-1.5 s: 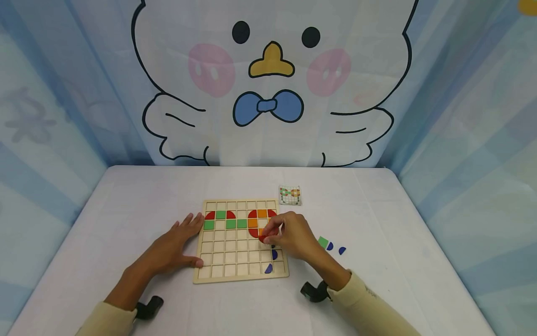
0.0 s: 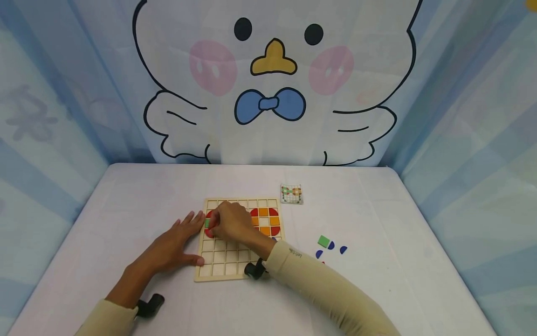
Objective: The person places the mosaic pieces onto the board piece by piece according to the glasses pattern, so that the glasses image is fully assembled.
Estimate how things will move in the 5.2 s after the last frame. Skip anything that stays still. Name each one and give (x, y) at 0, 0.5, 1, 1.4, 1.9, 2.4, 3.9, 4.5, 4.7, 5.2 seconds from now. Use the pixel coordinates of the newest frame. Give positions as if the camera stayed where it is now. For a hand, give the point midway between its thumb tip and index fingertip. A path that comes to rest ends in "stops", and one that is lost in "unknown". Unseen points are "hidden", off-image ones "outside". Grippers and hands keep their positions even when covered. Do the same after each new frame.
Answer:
green square piece: (324, 242) (324, 242) (324, 242) (324, 242) (324, 242) (321, 240) (263, 236) (230, 232) (223, 231) (219, 233)
right hand: (213, 230) (214, 228) (237, 226) (273, 227) (314, 230) (321, 237) (268, 233) (236, 229) (228, 228) (224, 230)

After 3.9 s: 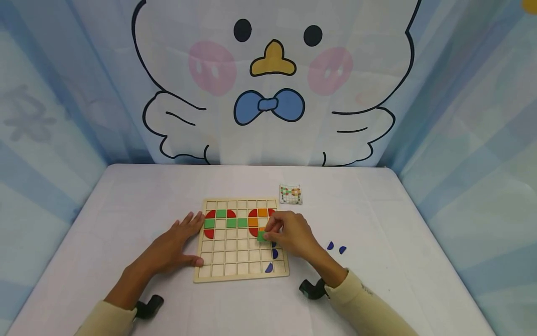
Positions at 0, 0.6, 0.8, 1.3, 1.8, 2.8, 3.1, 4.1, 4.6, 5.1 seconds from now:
green square piece: (263, 237) (230, 232) (223, 232) stops
red quarter-circle piece: (321, 266) (321, 266) (321, 266) (321, 266) (321, 266) (321, 266) (318, 265) (310, 263) (280, 245) (245, 236)
right hand: (267, 233) (236, 229) (228, 228) (224, 230) (237, 229) (316, 244) (321, 260) (313, 261) (284, 243) (250, 234)

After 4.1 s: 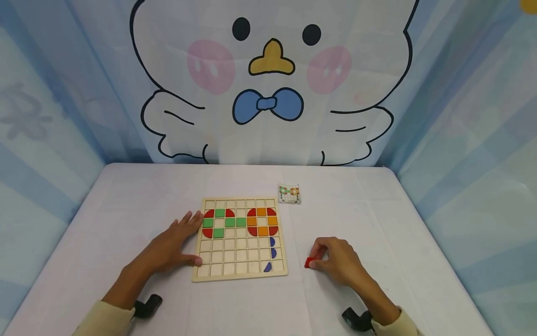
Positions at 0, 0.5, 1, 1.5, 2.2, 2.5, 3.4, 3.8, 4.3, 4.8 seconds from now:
red quarter-circle piece: (309, 262) (279, 245) (243, 235) (228, 232) stops
blue semicircle piece: (317, 251) (317, 251) (317, 251) (317, 251) (317, 251) (317, 251) (317, 251) (316, 250) (308, 248) (285, 242)
right hand: (311, 261) (283, 242) (248, 233) (231, 230) (231, 228) (246, 226) (312, 232) (317, 248) (309, 249) (286, 242)

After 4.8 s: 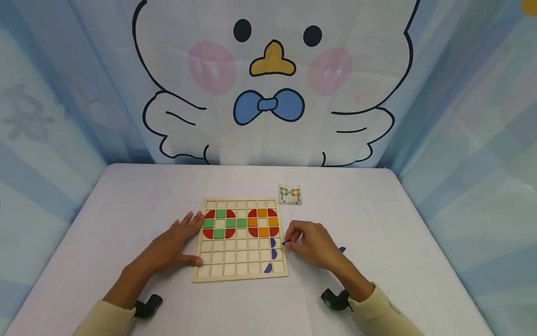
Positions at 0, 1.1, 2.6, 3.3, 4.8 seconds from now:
blue semicircle piece: (285, 243) (234, 238) (209, 246) stops
blue semicircle piece: (330, 246) (330, 246) (330, 246) (330, 246) (314, 244)
right hand: (287, 242) (234, 240) (218, 238) (276, 231) (315, 244)

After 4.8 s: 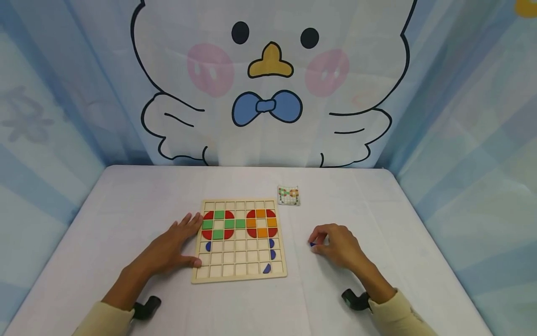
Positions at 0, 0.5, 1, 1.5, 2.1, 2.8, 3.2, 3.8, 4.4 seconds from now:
blue semicircle piece: (312, 245) (284, 242) (247, 249) (214, 255) (206, 259) stops
right hand: (313, 244) (284, 242) (249, 247) (216, 253) (207, 255) (218, 251) (244, 248) (295, 244) (335, 243)

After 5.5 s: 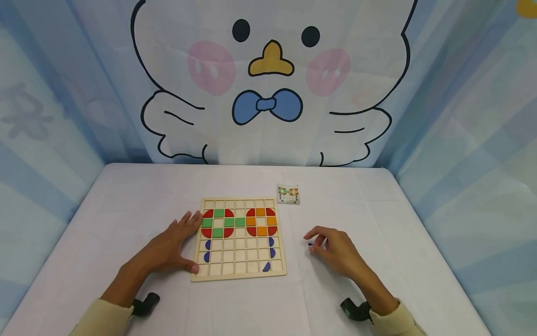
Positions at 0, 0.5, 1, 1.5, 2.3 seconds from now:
blue semicircle piece: (311, 245) (275, 252) (251, 255) (222, 263) hidden
right hand: (309, 244) (276, 252) (254, 256) (224, 262) (213, 266)

